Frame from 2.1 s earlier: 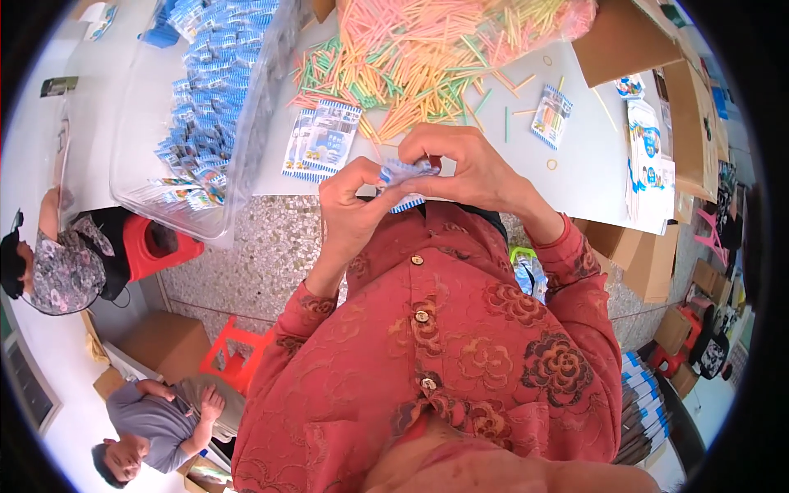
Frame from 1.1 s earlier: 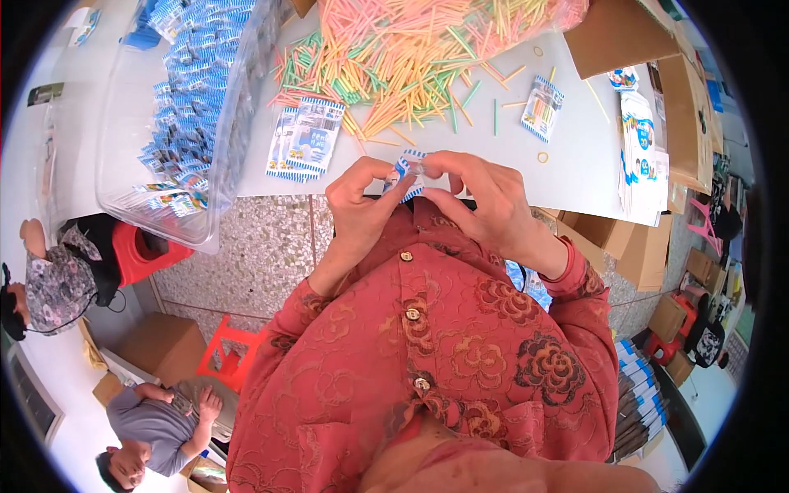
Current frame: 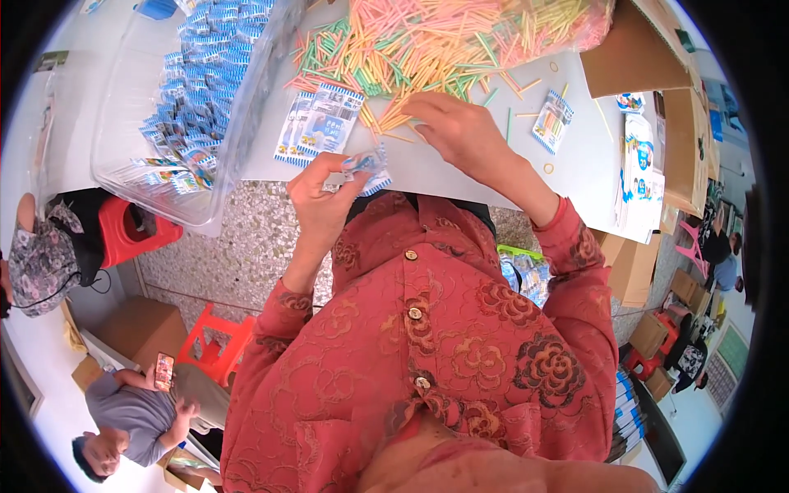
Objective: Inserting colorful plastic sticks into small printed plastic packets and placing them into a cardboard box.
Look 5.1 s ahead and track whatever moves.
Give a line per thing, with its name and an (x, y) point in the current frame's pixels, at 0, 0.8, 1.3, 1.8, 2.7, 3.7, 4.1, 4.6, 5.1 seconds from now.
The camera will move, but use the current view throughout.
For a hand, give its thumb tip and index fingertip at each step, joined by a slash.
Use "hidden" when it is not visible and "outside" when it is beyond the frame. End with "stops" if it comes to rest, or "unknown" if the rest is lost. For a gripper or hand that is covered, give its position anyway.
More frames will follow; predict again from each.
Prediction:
small blue-and-white printed packet: (367, 171) (365, 170) (369, 171) (373, 170) (427, 162) (426, 161) (436, 148) (430, 147) (429, 139)
bunch of orange and yellow plastic sticks: hidden (388, 125) (390, 121) (507, 83) (530, 117) (479, 139) (467, 128) (457, 144) (446, 129)
left hand: (362, 172)/(354, 165) (360, 174)/(348, 169) (365, 173)/(355, 169) (373, 173)/(364, 168) (418, 164)/(413, 153) (422, 160)/(419, 150) (433, 151)/(427, 140) stops
right hand: (421, 131)/(407, 111) (399, 125)/(398, 119) (406, 124)/(405, 118) (489, 84)/(490, 83) (505, 121)/(508, 117) (461, 150)/(464, 139) (478, 116)/(457, 117) (510, 113)/(460, 106) (468, 135)/(445, 90)

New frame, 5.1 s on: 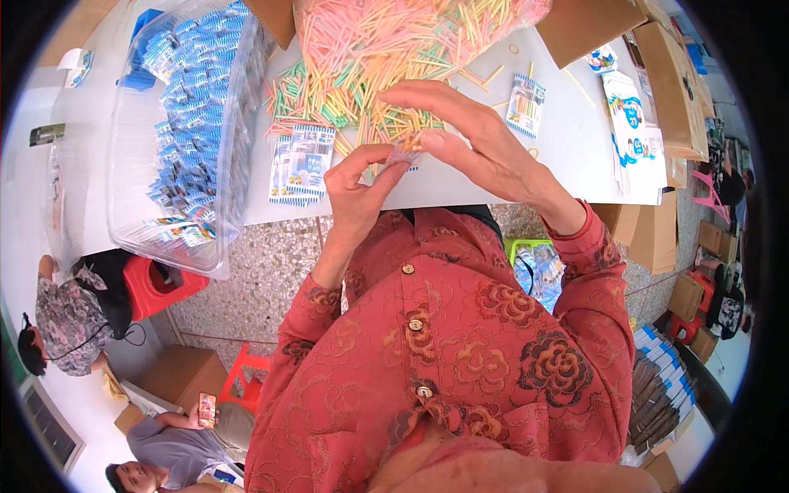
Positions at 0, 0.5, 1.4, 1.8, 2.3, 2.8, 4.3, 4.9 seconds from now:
small blue-and-white printed packet: (401, 155) (389, 145) (473, 139) (520, 122) (514, 123) (512, 122) (525, 116) (516, 120)
bunch of orange and yellow plastic sticks: (408, 143) (394, 155) (466, 151) (518, 125) (513, 126) (510, 125) (523, 122) (515, 124)
left hand: (401, 168)/(394, 154) (374, 150)/(381, 144) (404, 165)/(405, 153) (289, 169)/(276, 154) (359, 166)/(350, 142) (508, 186)/(524, 149) (515, 181)/(522, 144) (308, 163)/(284, 145)
right hand: (417, 145)/(388, 109) (422, 138)/(410, 124) (482, 146)/(473, 130) (527, 122)/(530, 118) (534, 90)/(535, 76) (533, 81)/(528, 67) (537, 84)/(535, 80) (424, 127)/(416, 115)

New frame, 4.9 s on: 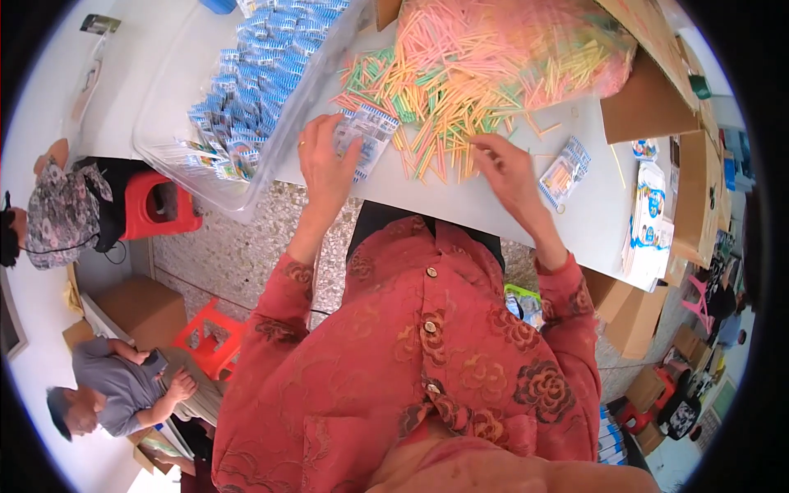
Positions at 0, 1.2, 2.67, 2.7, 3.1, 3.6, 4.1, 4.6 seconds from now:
small blue-and-white printed packet: (369, 137) (390, 155) (445, 205) (447, 204) (460, 208) (425, 200) (368, 172) (370, 170)
left hand: (359, 144)/(345, 118) (381, 161)/(378, 160) (430, 211)/(417, 209) (432, 212)/(420, 211) (437, 216)/(436, 209) (418, 202)/(420, 190) (370, 180)/(365, 165) (373, 183)/(368, 168)
right hand: (478, 152)/(475, 138) (405, 151)/(416, 142) (469, 226)/(466, 214) (469, 225)/(467, 214) (466, 228)/(464, 217) (448, 206)/(440, 190) (449, 168)/(417, 142) (424, 167)/(422, 157)

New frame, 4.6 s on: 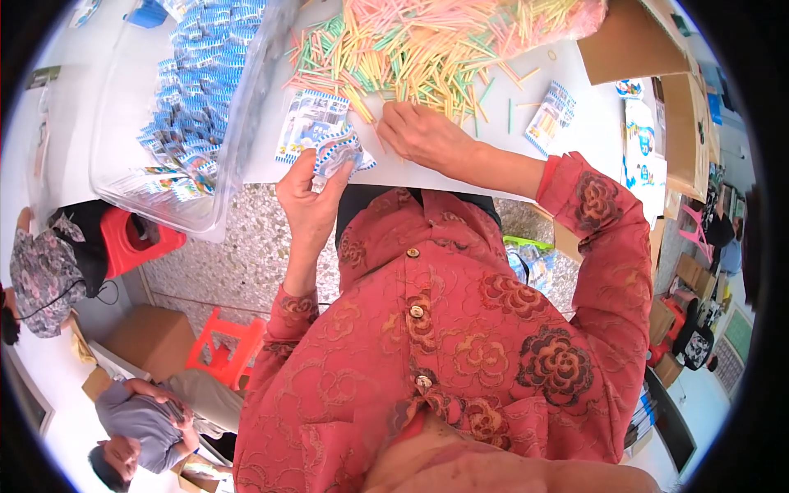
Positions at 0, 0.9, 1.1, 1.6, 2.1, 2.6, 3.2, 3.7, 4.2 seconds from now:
small blue-and-white printed packet: (340, 152) (349, 155) (365, 153) (398, 145) (421, 149) (420, 148) (428, 154) (430, 146) (435, 145)
bunch of green and yellow plastic sticks: (388, 133) (427, 81) (514, 66) (496, 93) (517, 127) (504, 130) (493, 120) (493, 143) (482, 130)
left hand: (346, 164)/(338, 149) (355, 163)/(347, 153) (369, 164)/(362, 154) (396, 159)/(394, 150) (409, 155)/(407, 149) (412, 153)/(407, 148) (415, 157)/(415, 152) (428, 160)/(420, 156) (432, 157)/(425, 151)
right hand: (399, 135)/(395, 125) (428, 89)/(419, 81) (487, 74)/(484, 71) (482, 97)/(482, 91) (491, 146)/(489, 133) (477, 146)/(477, 137) (469, 136)/(466, 130) (474, 147)/(470, 136) (472, 142)/(468, 127)

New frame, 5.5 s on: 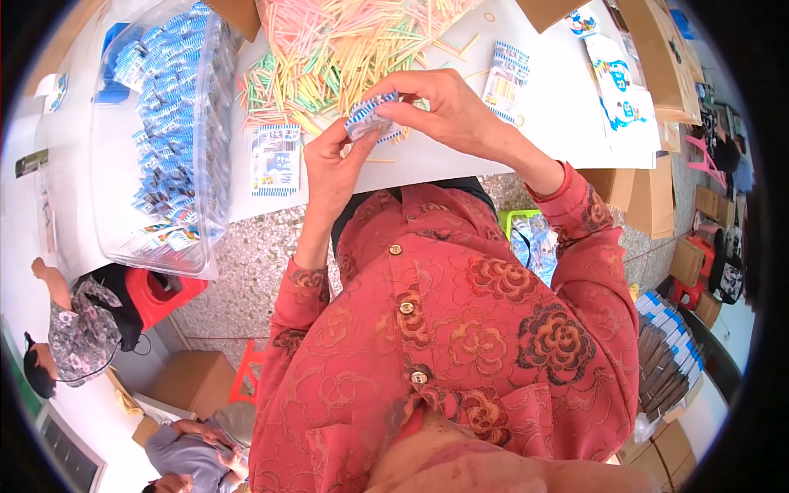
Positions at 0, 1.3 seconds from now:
small blue-and-white printed packet: (372, 118) (356, 128)
bunch of green and yellow plastic sticks: (375, 126) (358, 134)
left hand: (373, 134)/(371, 119) (359, 144)/(353, 128)
right hand: (385, 111)/(368, 103) (416, 99)/(400, 88)

